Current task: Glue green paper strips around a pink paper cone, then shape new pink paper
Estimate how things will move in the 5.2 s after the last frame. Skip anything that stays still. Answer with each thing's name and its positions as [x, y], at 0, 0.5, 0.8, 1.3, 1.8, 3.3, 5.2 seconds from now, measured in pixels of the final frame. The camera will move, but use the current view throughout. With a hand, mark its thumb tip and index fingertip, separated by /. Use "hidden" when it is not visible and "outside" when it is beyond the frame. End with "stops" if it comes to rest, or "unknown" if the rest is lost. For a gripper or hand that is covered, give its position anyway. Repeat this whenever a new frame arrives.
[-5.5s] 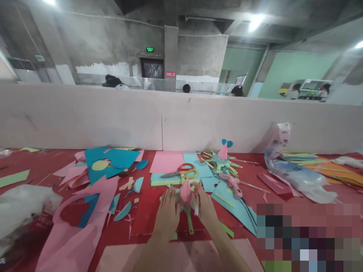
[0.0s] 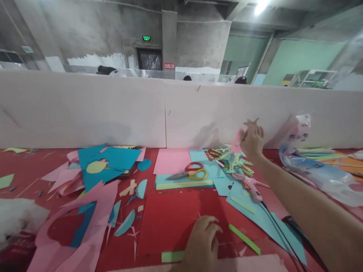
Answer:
scissors with red and yellow handles: [189, 173] [188, 175] [188, 174] [186, 173] [148, 174] [138, 184] [138, 184]
pink paper sheet: [172, 161] [172, 161] [172, 161] [172, 161] [172, 161] [172, 161] [189, 195]
thin white pen: [248, 131] [195, 171] hidden hidden hidden [171, 170] [208, 243]
left hand: [210, 243]/[224, 237] [222, 262]/[216, 266] [226, 265]/[220, 263] [226, 268]/[220, 265] [227, 263]/[224, 266] [226, 258]/[225, 265] [173, 210]/[172, 205]
right hand: [241, 131]/[243, 125] [195, 169]/[192, 169] [198, 173]/[193, 170] [196, 175]/[190, 169] [152, 177]/[154, 173] [171, 168]/[168, 166] [215, 237]/[190, 228]

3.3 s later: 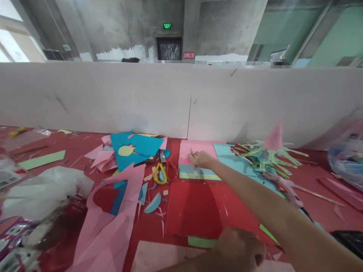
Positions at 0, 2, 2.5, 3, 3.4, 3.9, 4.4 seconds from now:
pink paper sheet: [197, 152] [214, 188] [208, 198] [200, 182] [232, 198] [237, 208] [242, 211]
thin white pen: [193, 161] [239, 239] [296, 225] [301, 211] hidden hidden hidden
left hand: [258, 258]/[257, 264] [200, 199]/[197, 194] [190, 203]/[188, 196] [181, 194]/[180, 186] [210, 210]/[206, 201] [192, 199]/[190, 180] [212, 224]/[208, 226]
right hand: [194, 159]/[190, 157] [247, 234]/[219, 220] [288, 214]/[280, 203] [300, 213]/[304, 201] [270, 211]/[262, 210] [282, 215]/[266, 205] [278, 213]/[267, 211]

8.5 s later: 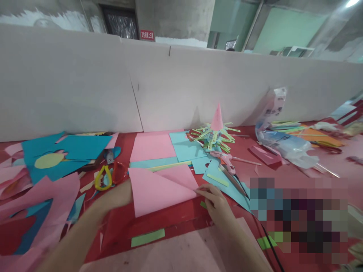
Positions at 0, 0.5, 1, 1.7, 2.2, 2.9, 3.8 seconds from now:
pink paper sheet: [161, 188] [160, 187] [161, 186] [163, 180] [163, 182] [162, 180] [162, 179]
right hand: [209, 199]/[194, 192] [208, 199]/[194, 193] [209, 196]/[195, 191] [214, 194]/[202, 187] [213, 199]/[199, 186] stops

